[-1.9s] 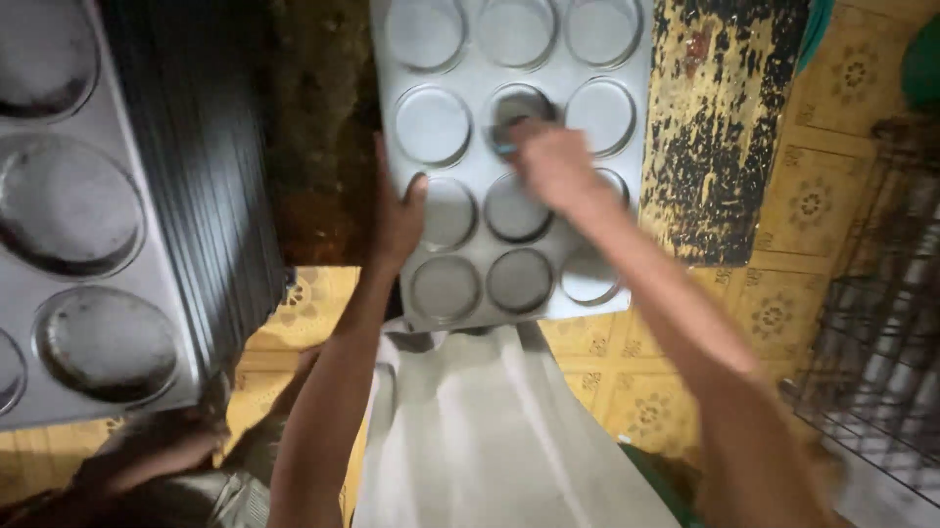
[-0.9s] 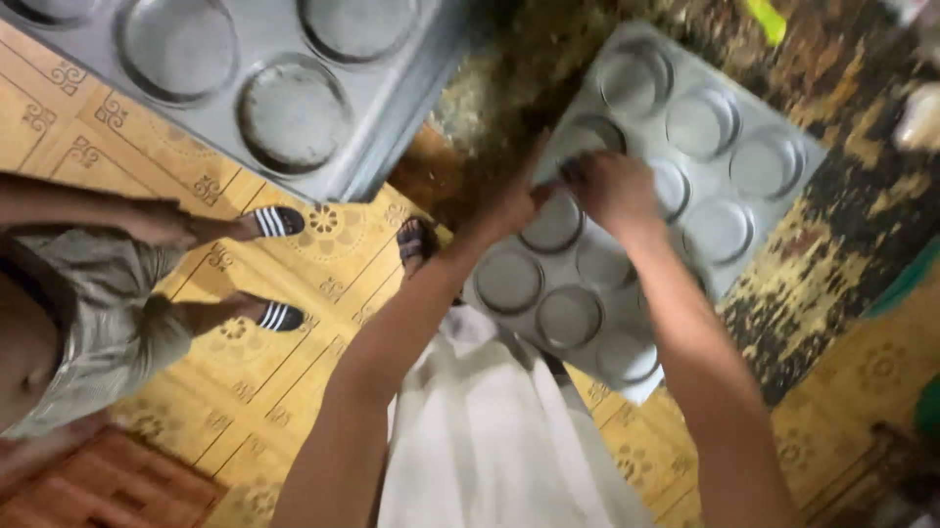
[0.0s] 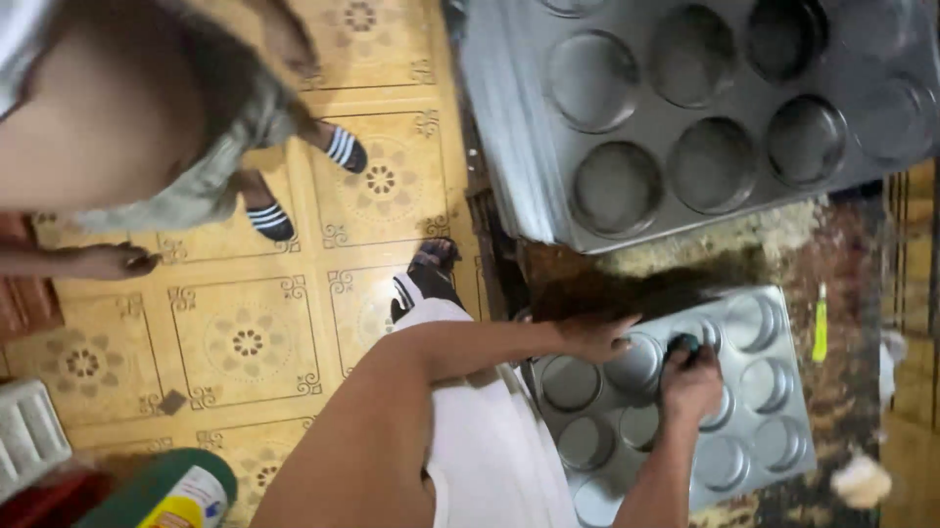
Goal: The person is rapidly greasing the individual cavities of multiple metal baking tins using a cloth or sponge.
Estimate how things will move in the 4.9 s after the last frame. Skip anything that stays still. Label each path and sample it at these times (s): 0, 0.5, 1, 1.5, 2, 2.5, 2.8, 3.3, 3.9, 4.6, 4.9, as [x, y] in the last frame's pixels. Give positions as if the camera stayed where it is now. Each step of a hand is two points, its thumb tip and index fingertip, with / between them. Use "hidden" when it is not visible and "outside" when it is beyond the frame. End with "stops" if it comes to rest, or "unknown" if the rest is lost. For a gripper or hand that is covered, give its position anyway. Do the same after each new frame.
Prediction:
blue-green sponge: [681, 348] [658, 357] [634, 362] [620, 369] [673, 421] [683, 347] [683, 354] [669, 349] [679, 346] [691, 343] [677, 343]
silver twelve-cup baking tin: [673, 403] [668, 417] [659, 398] [666, 416] [702, 404] [731, 402] [732, 382] [712, 391] [707, 422] [710, 394] [705, 396]
left hand: [630, 343]/[640, 313] [625, 343]/[640, 318] [619, 332]/[637, 312] [621, 337]/[640, 323] [632, 335]/[628, 334] [666, 317]/[683, 306] [661, 308]/[677, 296] [653, 314]/[666, 299] [672, 345]/[679, 322] [660, 312]/[671, 299] [654, 313]/[666, 299]
right hand: [685, 350]/[694, 352] [664, 365]/[674, 364] [637, 374]/[643, 384] [609, 369]/[618, 380] [662, 419]/[666, 426] [679, 350]/[685, 359] [662, 350]/[678, 340] [650, 357]/[658, 345] [658, 380]/[660, 380] [676, 341]/[698, 337] [658, 345]/[677, 332]

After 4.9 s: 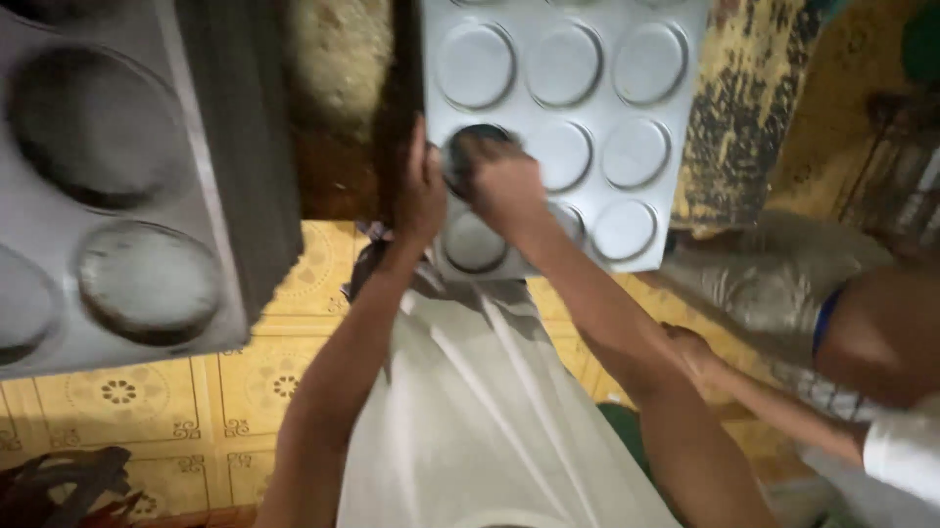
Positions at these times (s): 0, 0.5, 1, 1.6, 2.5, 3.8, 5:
blue-green sponge: [470, 153] [643, 155] [659, 208] [583, 227] [501, 256] [585, 162] [636, 193]
silver twelve-cup baking tin: [558, 114] [527, 107] [529, 117] [544, 124] [546, 111] [564, 104] [436, 12]
left hand: [433, 147]/[423, 115] [472, 142]/[449, 112] [490, 145]/[470, 110] [448, 145]/[423, 107] [457, 148]/[436, 113] [466, 157]/[440, 141] [299, 341]/[277, 256]
right hand: [464, 179]/[457, 148] [645, 180]/[652, 182] [655, 223]/[668, 223] [588, 236]/[588, 244] [499, 266]/[498, 260] [591, 192]/[594, 191] [634, 215]/[641, 188]

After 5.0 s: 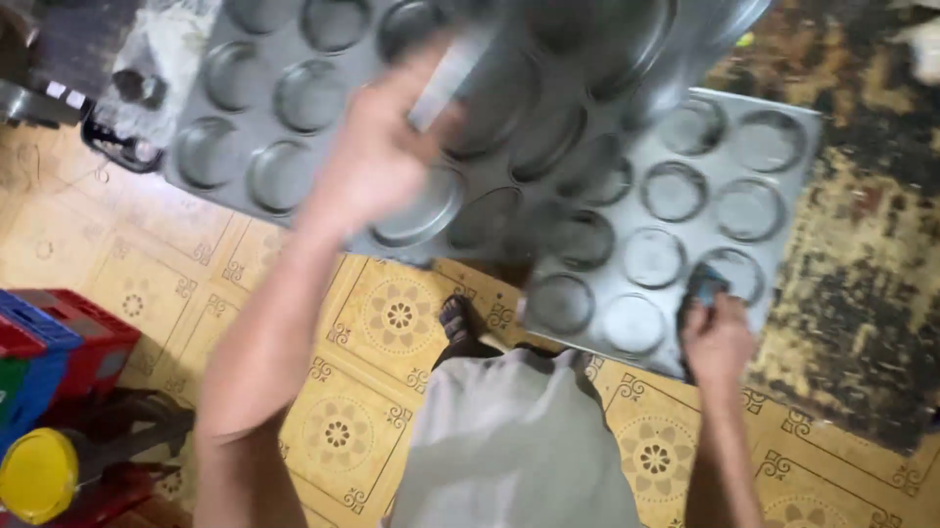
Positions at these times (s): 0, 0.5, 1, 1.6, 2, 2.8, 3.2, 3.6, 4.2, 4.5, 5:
blue-green sponge: [707, 285] [681, 267] [693, 266] [852, 157] [553, 99] [577, 125] [718, 213] [721, 218] [655, 268] [593, 245] [798, 370]
silver twelve-cup baking tin: [573, 95] [345, 73] [346, 77] stops
stained twelve-cup baking tin: [668, 227] [668, 227] [668, 227] [651, 221] [646, 222] [654, 219] [652, 225] [652, 221] [643, 230] [643, 231] [650, 221]
left hand: [439, 126]/[462, 44] [166, 58]/[174, 30] unknown
right hand: [700, 302]/[712, 284] [673, 280]/[685, 279] [678, 279]/[694, 273] [823, 171]/[844, 170] [553, 125]/[553, 119] [572, 154]/[580, 149] [691, 232]/[696, 238] [710, 247]/[709, 249] [638, 286]/[643, 293] [577, 276]/[578, 280] [788, 369]/[794, 388]

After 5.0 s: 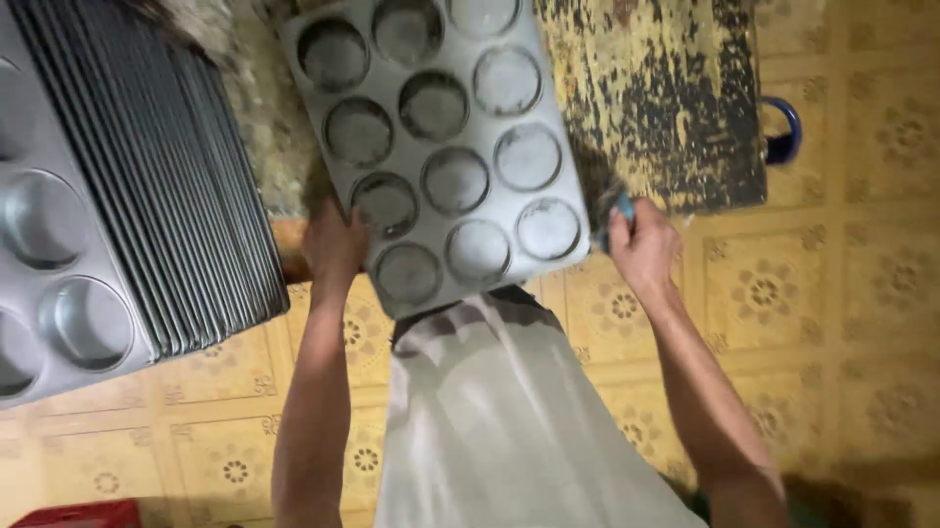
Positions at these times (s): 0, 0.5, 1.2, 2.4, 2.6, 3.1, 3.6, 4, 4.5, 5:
blue-green sponge: [620, 210] [625, 161] [625, 158] outside outside [371, 48] [283, 71] [295, 55] [325, 85] [357, 116]
stained twelve-cup baking tin: [444, 144] [474, 102] [379, 101] [410, 137] [416, 135] [412, 144] [377, 153] [382, 146] [403, 148] [379, 147]
left hand: [360, 211]/[340, 212] [333, 137]/[248, 20] [188, 142]/[141, 71] [327, 212]/[307, 185] [329, 208]/[312, 185] [325, 209]/[310, 187] [302, 217]/[280, 190] [305, 213]/[285, 187] [316, 211]/[295, 181] [307, 214]/[289, 188]
right hand: [611, 214]/[625, 227] [620, 173]/[627, 175] [618, 173]/[627, 177] outside [470, 11]/[466, 13] [379, 52]/[381, 48] [283, 72]/[300, 68] [291, 78]/[303, 73] [312, 139]/[318, 136] [351, 128]/[366, 121]

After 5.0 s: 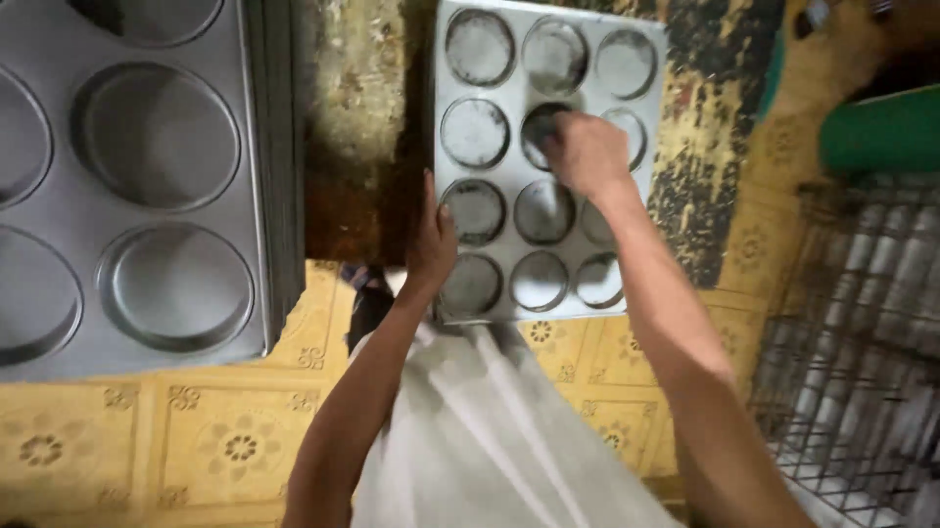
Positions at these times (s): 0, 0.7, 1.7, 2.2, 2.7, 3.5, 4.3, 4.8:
blue-green sponge: [549, 135] [663, 139] [488, 203] [469, 213] [579, 218] [597, 212] [476, 274] [545, 279]
stained twelve-cup baking tin: [546, 169] [571, 176] [563, 184] [549, 184] [582, 185] [546, 188] [555, 188] [571, 192]
left hand: [445, 206]/[433, 173] [480, 214]/[457, 186] [445, 209]/[443, 179] [439, 211]/[434, 180] [481, 215]/[465, 185] [444, 204]/[432, 175] [450, 206]/[436, 176] [477, 205]/[455, 176]
right hand: [542, 145]/[550, 142] [656, 149]/[655, 147] [491, 223]/[499, 217] [469, 227]/[467, 226] [569, 235]/[573, 228] [599, 219]/[606, 215] [479, 295]/[476, 287] [549, 302]/[543, 295]

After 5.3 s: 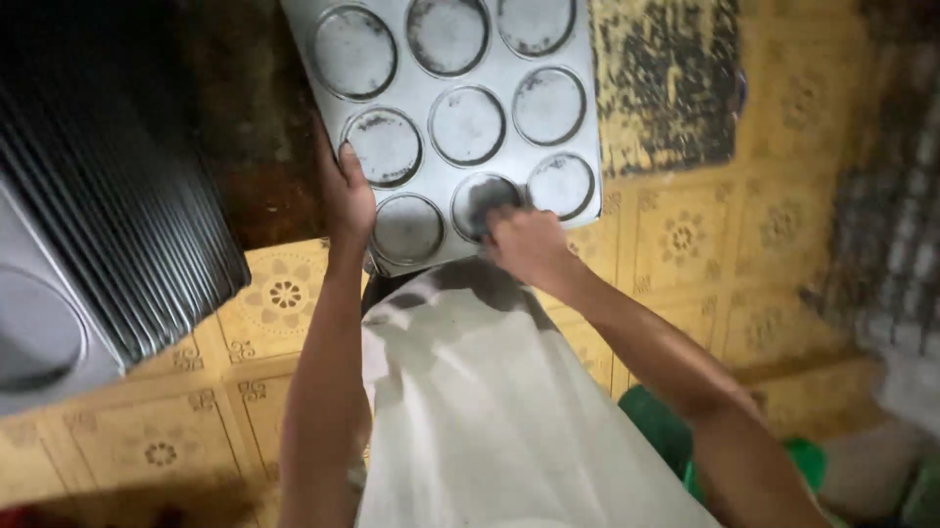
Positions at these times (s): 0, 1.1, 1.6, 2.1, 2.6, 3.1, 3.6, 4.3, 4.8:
blue-green sponge: [496, 211] [647, 149] [645, 149] [557, 141] [529, 119] [532, 124] [608, 66] outside outside
stained twelve-cup baking tin: [455, 100] [446, 92] [470, 27] outside outside outside outside stops
clean twelve-cup baking tin: hidden hidden [476, 108] [476, 108] [476, 108] [476, 108] [481, 71] [464, 65] [476, 71]
left hand: [346, 142]/[317, 114] [403, 157]/[369, 153] unknown
right hand: [501, 236]/[507, 239] [649, 165]/[661, 177] [641, 168]/[641, 164] [569, 158]/[573, 154] [536, 135]/[546, 128] [531, 138]/[543, 121] [611, 50]/[613, 50] outside outside

